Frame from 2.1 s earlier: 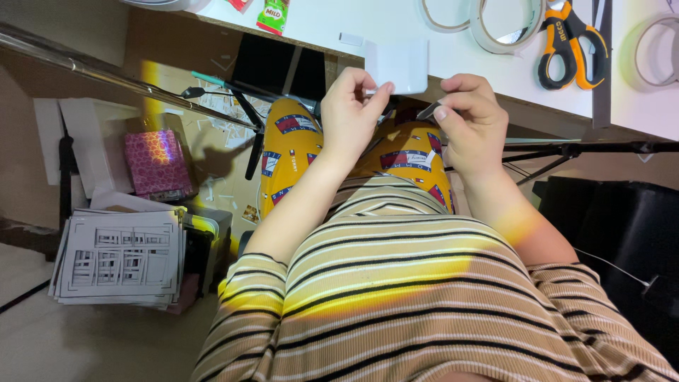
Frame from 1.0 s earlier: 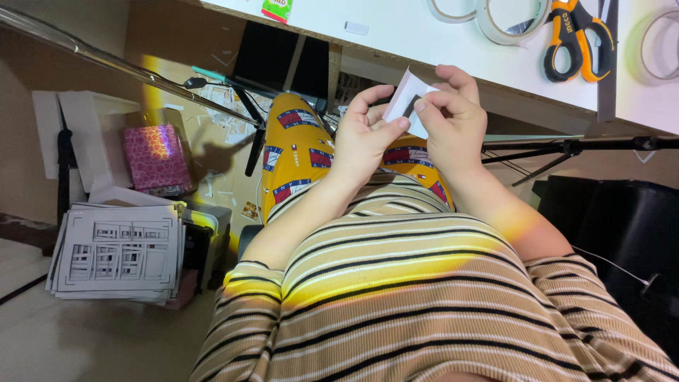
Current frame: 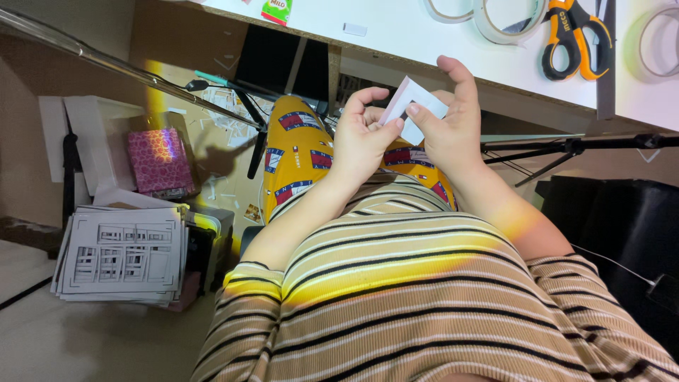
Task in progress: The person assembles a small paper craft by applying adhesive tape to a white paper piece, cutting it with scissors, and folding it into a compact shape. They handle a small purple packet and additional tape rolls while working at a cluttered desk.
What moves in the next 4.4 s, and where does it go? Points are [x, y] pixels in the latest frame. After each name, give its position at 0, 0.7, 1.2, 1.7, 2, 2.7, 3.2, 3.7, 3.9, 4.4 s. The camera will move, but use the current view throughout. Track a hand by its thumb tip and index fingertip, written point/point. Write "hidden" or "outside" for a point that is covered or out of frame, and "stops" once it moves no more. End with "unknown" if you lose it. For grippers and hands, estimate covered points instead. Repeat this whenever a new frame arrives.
white paper wrapper with purple printed side: [412, 107] [406, 114] [419, 113] [387, 87] [388, 87] [389, 93] [390, 90] [394, 93] [402, 92] [368, 92]
small dark rectangular strip: [406, 111] [407, 114] [421, 114] [388, 90] [391, 91] [394, 96] [394, 93] [399, 95] [405, 96] [367, 94]
left hand: [402, 122]/[387, 95] [404, 124]/[397, 115] [399, 132]/[406, 133] [374, 111]/[381, 115] [382, 116]/[389, 120] [385, 123]/[389, 129] [391, 124]/[396, 127] [389, 121]/[394, 118] [387, 121]/[392, 117] [342, 104]/[345, 105]
right hand: [409, 106]/[439, 63] [413, 101]/[429, 81] [425, 89]/[433, 66] [389, 125]/[388, 119] [396, 116]/[393, 114] [398, 119]/[397, 120] [404, 118]/[400, 117] [404, 119]/[400, 122] [407, 117]/[402, 121] [413, 134]/[407, 122]

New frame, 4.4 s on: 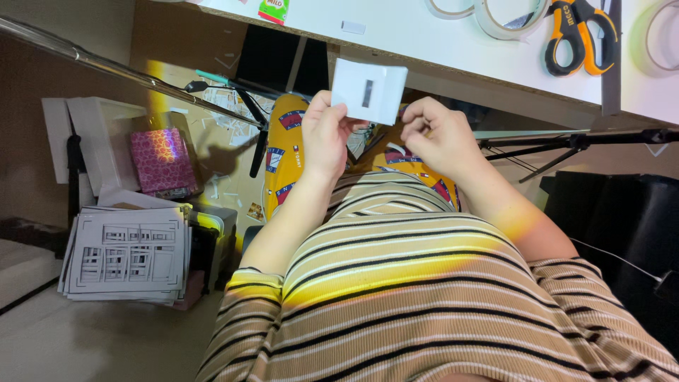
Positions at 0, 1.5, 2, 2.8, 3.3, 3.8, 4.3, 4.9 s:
white paper wrapper with purple printed side: [368, 91] [397, 103] [395, 108] [390, 110] [382, 97] [391, 104] stops
small dark rectangular strip: [367, 93] [388, 116] hidden hidden [387, 107] hidden hidden hidden
left hand: [343, 104]/[345, 105] [381, 121]/[374, 96] [381, 121]/[370, 98] [376, 114]/[370, 109] [378, 117]/[374, 114] [382, 121]/[380, 119] [377, 122]/[379, 114] [384, 129]/[385, 117]
right hand: [414, 133]/[409, 121] [397, 125]/[393, 119] [395, 122]/[399, 118] [390, 130]/[400, 99] [401, 115]/[410, 101] [409, 114]/[415, 113] [409, 111]/[419, 100] [390, 120]/[390, 118]

